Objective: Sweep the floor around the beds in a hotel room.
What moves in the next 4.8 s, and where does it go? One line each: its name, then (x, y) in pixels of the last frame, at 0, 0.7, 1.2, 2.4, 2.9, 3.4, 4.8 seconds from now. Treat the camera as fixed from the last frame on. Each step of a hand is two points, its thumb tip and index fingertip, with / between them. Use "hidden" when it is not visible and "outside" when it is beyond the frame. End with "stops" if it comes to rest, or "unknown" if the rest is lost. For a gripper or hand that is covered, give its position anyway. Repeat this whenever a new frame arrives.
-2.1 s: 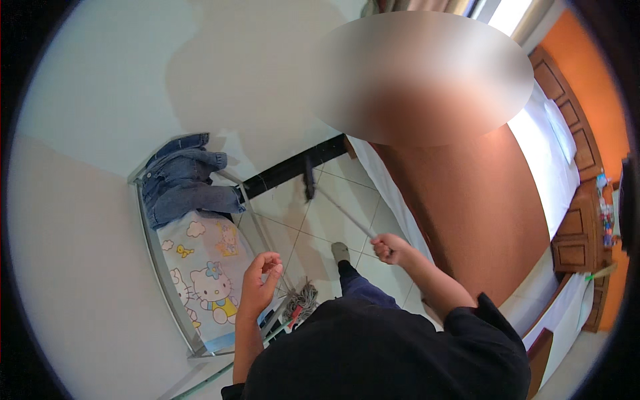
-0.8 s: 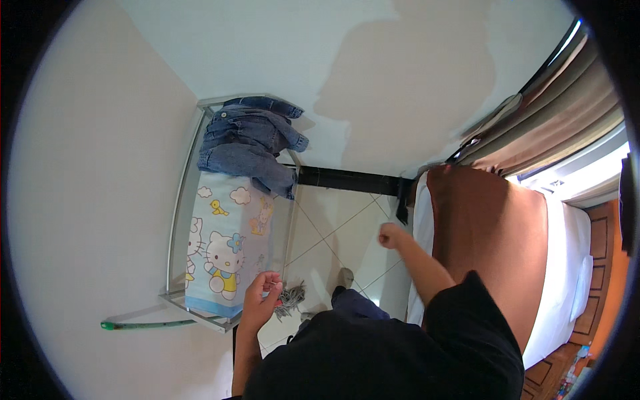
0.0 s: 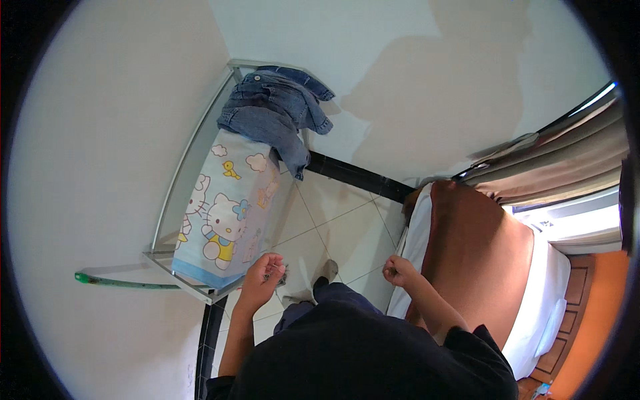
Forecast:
broom with black bristles and grey handle: (397, 252) (329, 232) (371, 325) (324, 367) (314, 332) outside (223, 396)
left hand: (283, 268)/(281, 261) (268, 289)/(268, 278) (221, 337)/(220, 328) outside outside outside outside
right hand: (387, 258)/(394, 262) (354, 277)/(362, 282) (354, 309)/(359, 312) (322, 372)/(327, 375) (330, 359)/(333, 362) outside outside

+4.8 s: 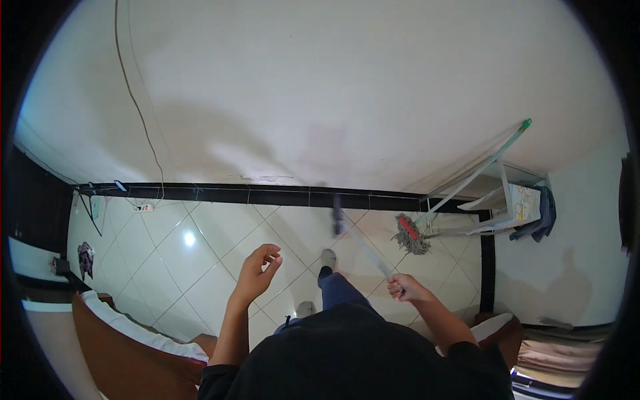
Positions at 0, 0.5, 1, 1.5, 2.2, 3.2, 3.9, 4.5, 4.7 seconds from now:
broom with black bristles and grey handle: (358, 238) (328, 214) (352, 217) (290, 217) (312, 214) (233, 206) (211, 208) (226, 218) (232, 218)
left hand: (279, 260)/(278, 253) (279, 226)/(275, 219) (265, 203)/(264, 198) (208, 205)/(208, 198) (190, 197)/(191, 192) (163, 205)/(163, 201) (169, 227)/(167, 224) (197, 234)/(194, 230) (197, 258)/(194, 254)
right hand: (387, 279)/(392, 281) (328, 252)/(332, 253) (389, 248)/(392, 250) (279, 257)/(281, 257) (309, 234)/(313, 230) (248, 223)/(250, 219) (214, 218)/(218, 215) (237, 240)/(240, 235) (271, 226)/(275, 226)

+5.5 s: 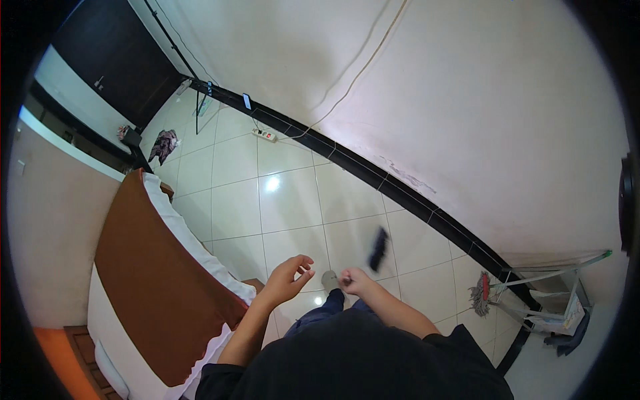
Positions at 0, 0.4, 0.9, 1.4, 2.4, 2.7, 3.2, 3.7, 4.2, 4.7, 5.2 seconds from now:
broom with black bristles and grey handle: (370, 260) (353, 250) (415, 345) (339, 288) (262, 299) (355, 357) (276, 327) (313, 389) (293, 363) (371, 375) (272, 316)
left hand: (314, 273)/(311, 265) (337, 296)/(336, 286) (329, 347)/(329, 338) (295, 357)/(294, 347) (222, 350)/(225, 345) (229, 349)/(232, 342) (234, 357)/(239, 351) (259, 394)/(264, 389) outside/(249, 399) (239, 382)/(241, 375) (232, 352)/(235, 344)
right hand: (348, 270)/(352, 272) (378, 301)/(383, 306) (396, 348)/(401, 349) (364, 334)/(365, 336) (283, 342)/(282, 343) (323, 386)/(324, 386) (256, 335)/(259, 340) outside (290, 376)/(294, 381) (348, 387)/(348, 390) (274, 335)/(277, 338)

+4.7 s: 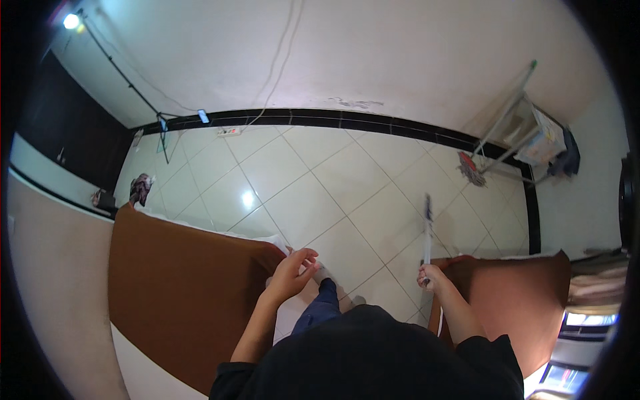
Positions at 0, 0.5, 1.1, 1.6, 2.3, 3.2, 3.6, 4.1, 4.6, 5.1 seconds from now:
broom with black bristles and grey handle: (428, 237) (313, 234) (438, 211) (364, 195) (470, 227) (470, 212) (437, 173) (461, 164) (509, 185) (530, 162)
left hand: (318, 265)/(315, 256) (294, 230)/(293, 223) (333, 180)/(330, 174) (373, 149)/(371, 144) (411, 100)/(411, 97) (418, 90)/(418, 90) (441, 82)/(441, 81) (502, 94)/(502, 93) (517, 97)/(513, 94) (522, 95)/(519, 96)
right hand: (418, 267)/(421, 268) (322, 249)/(326, 249) (430, 233)/(433, 234) (369, 199)/(373, 199) (450, 227)/(452, 227) (457, 207)/(459, 207) (420, 161)/(420, 160) (491, 175)/(492, 182) (524, 171)/(520, 174) (562, 144)/(554, 149)

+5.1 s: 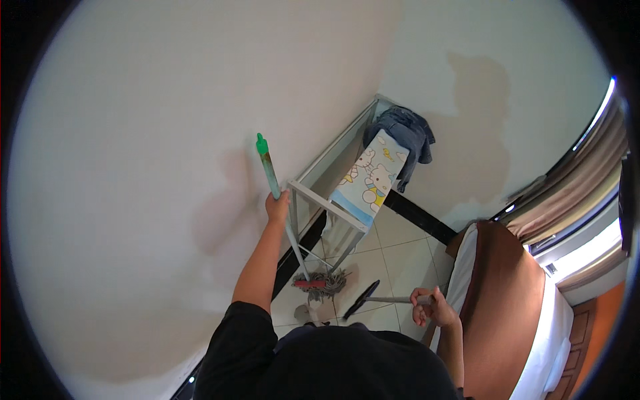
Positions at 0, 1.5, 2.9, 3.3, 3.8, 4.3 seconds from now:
broom with black bristles and grey handle: (382, 299) (294, 265) (333, 271) stops
string mop with green handle: (284, 218) (191, 328) (440, 332) (468, 330) (489, 295) (447, 249)
left hand: (287, 190)/(285, 194) (194, 304)/(194, 306) (448, 342)/(446, 334) (474, 340)/(476, 332) (497, 301)/(500, 297) (449, 251)/(448, 247)
right hand: (430, 288)/(417, 305) (262, 224)/(272, 222) (592, 311)/(585, 308) (557, 392)/(554, 388) (588, 313)/(582, 313) (500, 228)/(496, 242)

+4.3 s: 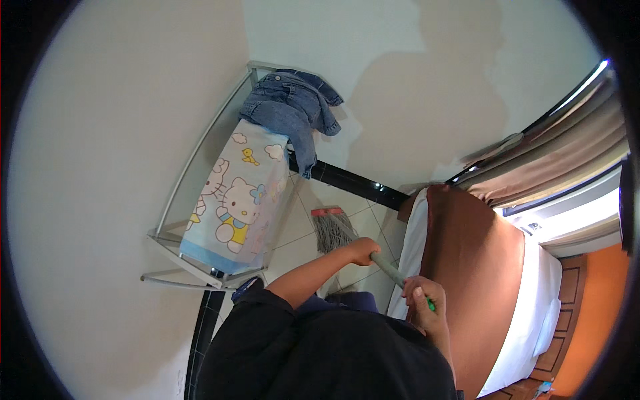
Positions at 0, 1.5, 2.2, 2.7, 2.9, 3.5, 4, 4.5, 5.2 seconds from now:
string mop with green handle: (372, 255) (410, 174) (442, 186) (419, 188) (444, 196) (380, 193) (411, 201) (363, 239) (379, 234)
left hand: (373, 260)/(371, 255) (404, 191)/(396, 190) (437, 206)/(433, 203) (416, 204)/(409, 203) (440, 217)/(437, 212) (376, 199)/(371, 196) (412, 212)/(410, 207) (369, 228)/(361, 235) (390, 233)/(383, 230)
right hand: (417, 289)/(413, 300) (464, 172)/(461, 188) (492, 171)/(485, 190) (477, 184)/(475, 199) (497, 182)/(491, 202) (434, 201)/(438, 202) (470, 184)/(474, 199) (437, 229)/(439, 235) (458, 182)/(458, 198)

